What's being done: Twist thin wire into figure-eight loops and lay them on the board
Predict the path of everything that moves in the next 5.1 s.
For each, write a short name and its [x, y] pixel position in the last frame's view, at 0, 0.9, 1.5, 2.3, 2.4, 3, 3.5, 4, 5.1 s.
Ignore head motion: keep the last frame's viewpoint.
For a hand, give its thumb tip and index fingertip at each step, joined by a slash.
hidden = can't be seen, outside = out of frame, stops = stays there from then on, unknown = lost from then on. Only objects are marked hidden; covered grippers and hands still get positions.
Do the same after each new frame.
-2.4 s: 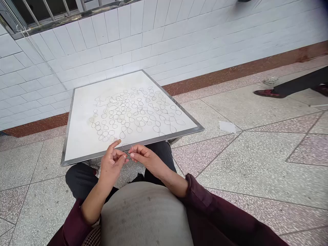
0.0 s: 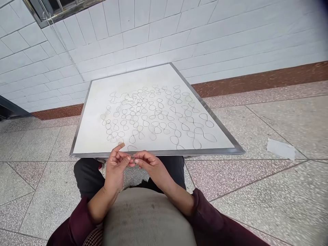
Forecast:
thin wire figure-eight loop: [132, 159] [125, 167] [126, 163] [128, 164] [128, 164] [127, 165] stops
left hand: [131, 155]/[125, 144] [126, 165]/[122, 152] [126, 163]/[122, 150] [127, 164]/[124, 151] [127, 164]/[124, 152] [128, 165]/[124, 152] [128, 166]/[124, 151] [131, 169]/[126, 151] [131, 173]/[126, 152]
right hand: [134, 159]/[134, 159] [125, 168]/[128, 165] [128, 161]/[127, 160] [130, 161]/[127, 158] [129, 162]/[127, 159] [129, 165]/[127, 160] [131, 165]/[128, 162] [131, 162]/[129, 162] [133, 165]/[124, 164]

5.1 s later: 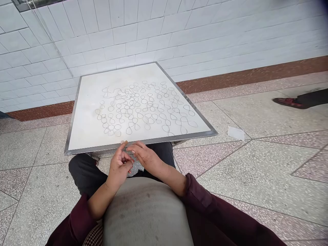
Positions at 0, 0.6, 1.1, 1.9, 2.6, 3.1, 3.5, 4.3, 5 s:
left hand: [134, 160]/[127, 142] [134, 162]/[128, 143] [133, 161]/[127, 143] [128, 154]/[121, 142] [125, 152]/[117, 142] [127, 156]/[122, 144] [128, 156]/[125, 144] [129, 157]/[124, 145] [123, 152]/[117, 143]
right hand: [135, 153]/[126, 153] [134, 151]/[127, 152] [132, 149]/[128, 151] [129, 153]/[128, 150] [126, 156]/[128, 155] [128, 152]/[130, 158] [129, 152]/[131, 157] [130, 150]/[129, 153] [126, 158]/[128, 160]

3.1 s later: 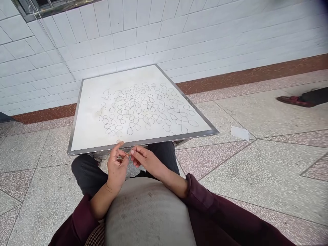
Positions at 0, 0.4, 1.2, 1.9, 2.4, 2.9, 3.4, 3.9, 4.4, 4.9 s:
left hand: [128, 154]/[123, 143] [129, 155]/[126, 144] [130, 156]/[126, 144] [125, 151]/[119, 143] [122, 149]/[121, 142] [124, 150]/[123, 144] [127, 152]/[123, 145] [126, 152]/[119, 143] [126, 152]/[120, 143] [124, 150]/[117, 140]
right hand: [129, 151]/[131, 157] [130, 150]/[132, 156] [132, 149]/[131, 152] [128, 157]/[130, 159] [128, 155]/[130, 157] [127, 155]/[127, 156] [130, 152]/[128, 158] [131, 152]/[129, 151] [131, 155]/[127, 154] [128, 158]/[128, 153]

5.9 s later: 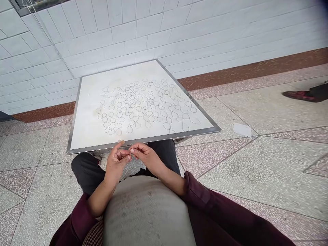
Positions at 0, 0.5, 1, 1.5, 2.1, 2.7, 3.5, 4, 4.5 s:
left hand: [132, 155]/[124, 142] [131, 154]/[125, 143] [131, 154]/[124, 143] [129, 153]/[126, 142] [131, 157]/[124, 144] [129, 154]/[122, 144] [130, 160]/[125, 146] [129, 162]/[127, 149] [129, 162]/[128, 150]
right hand: [130, 150]/[129, 151] [130, 150]/[129, 152] [130, 153]/[131, 156] [130, 156]/[132, 159] [129, 156]/[132, 161] [128, 152]/[128, 157] [131, 153]/[127, 155] stops

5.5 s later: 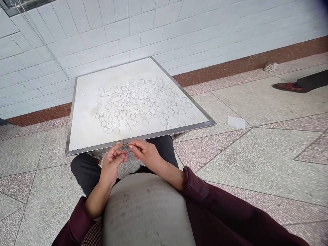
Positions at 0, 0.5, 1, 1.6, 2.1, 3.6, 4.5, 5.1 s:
thin wire figure-eight loop: [126, 150] [118, 149] [105, 136] [95, 127] stops
short piece of thin wire: hidden hidden hidden hidden hidden [105, 96] [116, 77] [126, 140]
left hand: [126, 154]/[123, 145] [115, 147]/[111, 141] unknown
right hand: [130, 147]/[127, 147] [135, 143]/[131, 142] [155, 145]/[153, 146] [153, 146]/[151, 146] [152, 147]/[149, 147] [108, 98]/[108, 100] [115, 83]/[115, 83] [133, 142]/[130, 143]

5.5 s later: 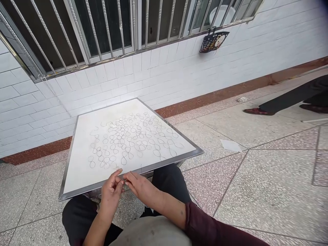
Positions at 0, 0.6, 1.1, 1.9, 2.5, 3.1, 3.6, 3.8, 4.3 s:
short piece of thin wire: [123, 180] [127, 182] [126, 183] [133, 140] [134, 139] [124, 182] stops
left hand: [123, 179]/[121, 170] [126, 184]/[128, 174] [124, 181]/[123, 170] [127, 183]/[129, 178] [128, 181]/[130, 176] [119, 180]/[119, 169] [123, 184]/[121, 173] [119, 184]/[118, 172] [124, 191]/[121, 174]
right hand: [129, 182]/[125, 183] [131, 182]/[130, 187] [130, 182]/[129, 187] [133, 140]/[133, 140] [133, 142]/[132, 144] [127, 178]/[126, 182] [127, 184]/[125, 188] [128, 181]/[126, 185] [129, 183]/[125, 185]

